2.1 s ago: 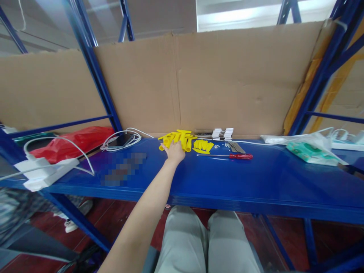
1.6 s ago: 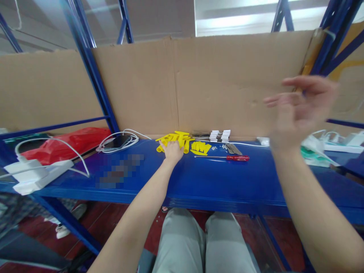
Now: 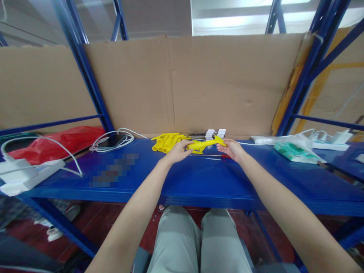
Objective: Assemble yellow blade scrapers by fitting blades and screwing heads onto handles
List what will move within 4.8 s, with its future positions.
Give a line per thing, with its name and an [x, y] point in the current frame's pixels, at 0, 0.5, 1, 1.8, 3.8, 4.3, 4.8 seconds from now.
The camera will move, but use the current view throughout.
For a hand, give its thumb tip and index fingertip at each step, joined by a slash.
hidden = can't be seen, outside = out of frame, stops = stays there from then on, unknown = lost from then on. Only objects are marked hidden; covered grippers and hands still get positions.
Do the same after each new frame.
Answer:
yellow scraper handle: [205, 144] [199, 150] [196, 150] stops
right hand: [221, 142]/[221, 139] [209, 148]/[208, 144] [206, 154]/[201, 147] [232, 147]/[229, 146] unknown

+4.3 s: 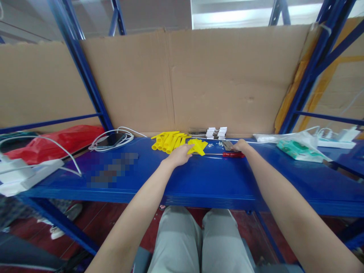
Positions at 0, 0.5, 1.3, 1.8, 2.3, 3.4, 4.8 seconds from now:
metal scraper blade: hidden [229, 143] [226, 139] [216, 141] [214, 142] [214, 152] [206, 146]

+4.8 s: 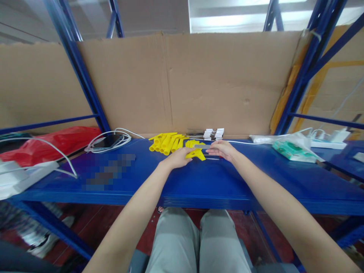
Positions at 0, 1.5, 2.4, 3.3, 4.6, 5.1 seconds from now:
yellow scraper handle: [194, 154] [193, 154] [195, 155] [198, 153] [179, 149] [178, 150]
metal scraper blade: [203, 147] [202, 151] [203, 153] [208, 153] [185, 144] [183, 144]
left hand: [191, 159]/[196, 150] [192, 158]/[198, 147] [193, 157]/[203, 152] [197, 158]/[207, 153] [178, 151]/[184, 144] [176, 151]/[182, 144]
right hand: [209, 148]/[211, 144] [201, 159]/[205, 157] [201, 158]/[205, 157] [203, 146]/[208, 149] [203, 151]/[202, 154] [189, 153]/[191, 152]

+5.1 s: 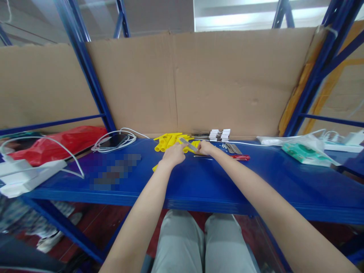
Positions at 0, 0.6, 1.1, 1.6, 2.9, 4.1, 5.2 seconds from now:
yellow scraper handle: [183, 150] [184, 151] [196, 157] stops
metal scraper blade: [189, 145] [189, 147] [204, 153] [205, 155] [208, 158] stops
flat yellow scraper head plate: hidden [198, 144] [213, 143] [209, 148] [203, 151] [206, 155] [216, 157]
left hand: [182, 152]/[188, 145] [182, 154]/[189, 147] [195, 159]/[204, 152] [196, 160]/[204, 152] [197, 162]/[199, 152] [196, 162]/[201, 156] [196, 163]/[199, 156]
right hand: [194, 154]/[197, 153] [199, 147]/[200, 148] [213, 136]/[212, 139] [211, 147]/[210, 144] [204, 152]/[203, 149] [212, 154]/[211, 156] [217, 157]/[221, 159]

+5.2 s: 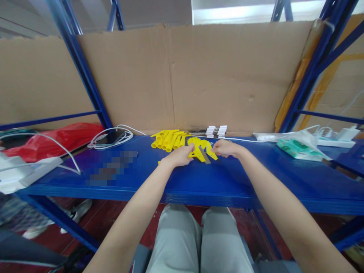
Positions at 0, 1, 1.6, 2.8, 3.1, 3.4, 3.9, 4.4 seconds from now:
metal scraper blade: [204, 155] [201, 150] [202, 147] [204, 147] stops
flat yellow scraper head plate: [211, 152] [220, 162] stops
left hand: [192, 159]/[195, 152] [193, 157]/[194, 151] [194, 154]/[197, 147] [196, 153]/[202, 148] [196, 154]/[204, 148] [195, 153]/[204, 148] [195, 153]/[204, 145] [196, 153]/[205, 148]
right hand: [212, 153]/[216, 155] [202, 151]/[206, 154] [202, 150]/[205, 152] [203, 156]/[204, 155] [204, 156]/[206, 157] [203, 156]/[205, 156] [204, 153]/[206, 152] [205, 149]/[205, 148]

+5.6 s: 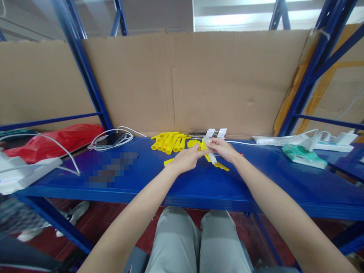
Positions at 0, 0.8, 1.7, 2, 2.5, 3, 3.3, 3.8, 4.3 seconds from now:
yellow scraper handle: [201, 150] [199, 148] [198, 148] [198, 148] [199, 149] [201, 152] [202, 152] [198, 154] [195, 154]
metal scraper blade: [210, 150] [207, 148] [206, 146] [205, 146] [205, 147] [209, 154] [210, 154] [204, 152] [200, 153]
left hand: [199, 155]/[211, 150] [198, 154]/[208, 148] [193, 153]/[206, 146] [194, 153]/[205, 146] [195, 153]/[204, 148] [200, 159]/[208, 155] [201, 158]/[209, 154] [196, 156]/[203, 152] [193, 157]/[200, 152]
right hand: [205, 144]/[209, 146] [202, 139]/[208, 146] [203, 153]/[207, 152] [203, 152]/[207, 153] [202, 148]/[206, 153] [203, 146]/[208, 149] [204, 146]/[209, 148] [211, 152]/[213, 155] [211, 164]/[221, 166]

